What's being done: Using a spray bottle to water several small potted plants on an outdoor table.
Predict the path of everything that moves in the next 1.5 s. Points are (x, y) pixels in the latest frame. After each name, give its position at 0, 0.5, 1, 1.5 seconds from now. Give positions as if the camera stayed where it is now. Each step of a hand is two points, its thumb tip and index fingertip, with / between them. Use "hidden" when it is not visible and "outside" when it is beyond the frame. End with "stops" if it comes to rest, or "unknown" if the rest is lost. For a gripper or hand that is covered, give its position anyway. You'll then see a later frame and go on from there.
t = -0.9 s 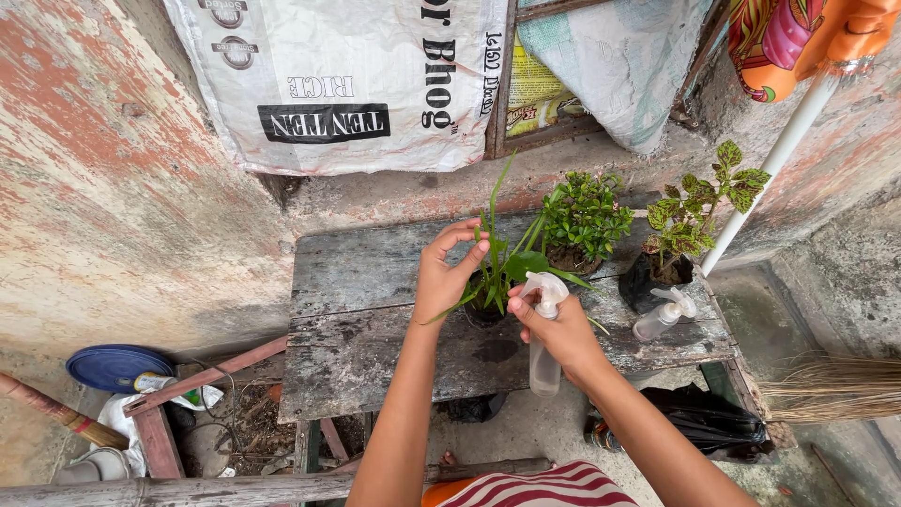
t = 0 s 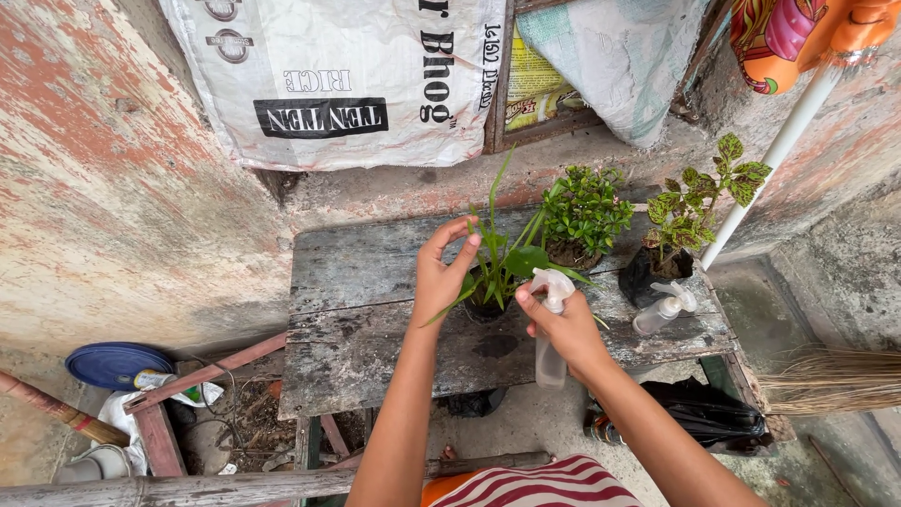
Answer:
clear plastic spray bottle: (550, 330) (566, 345) (563, 349) (558, 343)
left hand: (481, 240)/(480, 223) (403, 253)/(419, 244) (384, 257)/(406, 251) (462, 300)/(464, 294)
right hand: (520, 293)/(521, 297) (535, 308)/(541, 322) (529, 313)/(537, 326) (522, 306)/(533, 322)

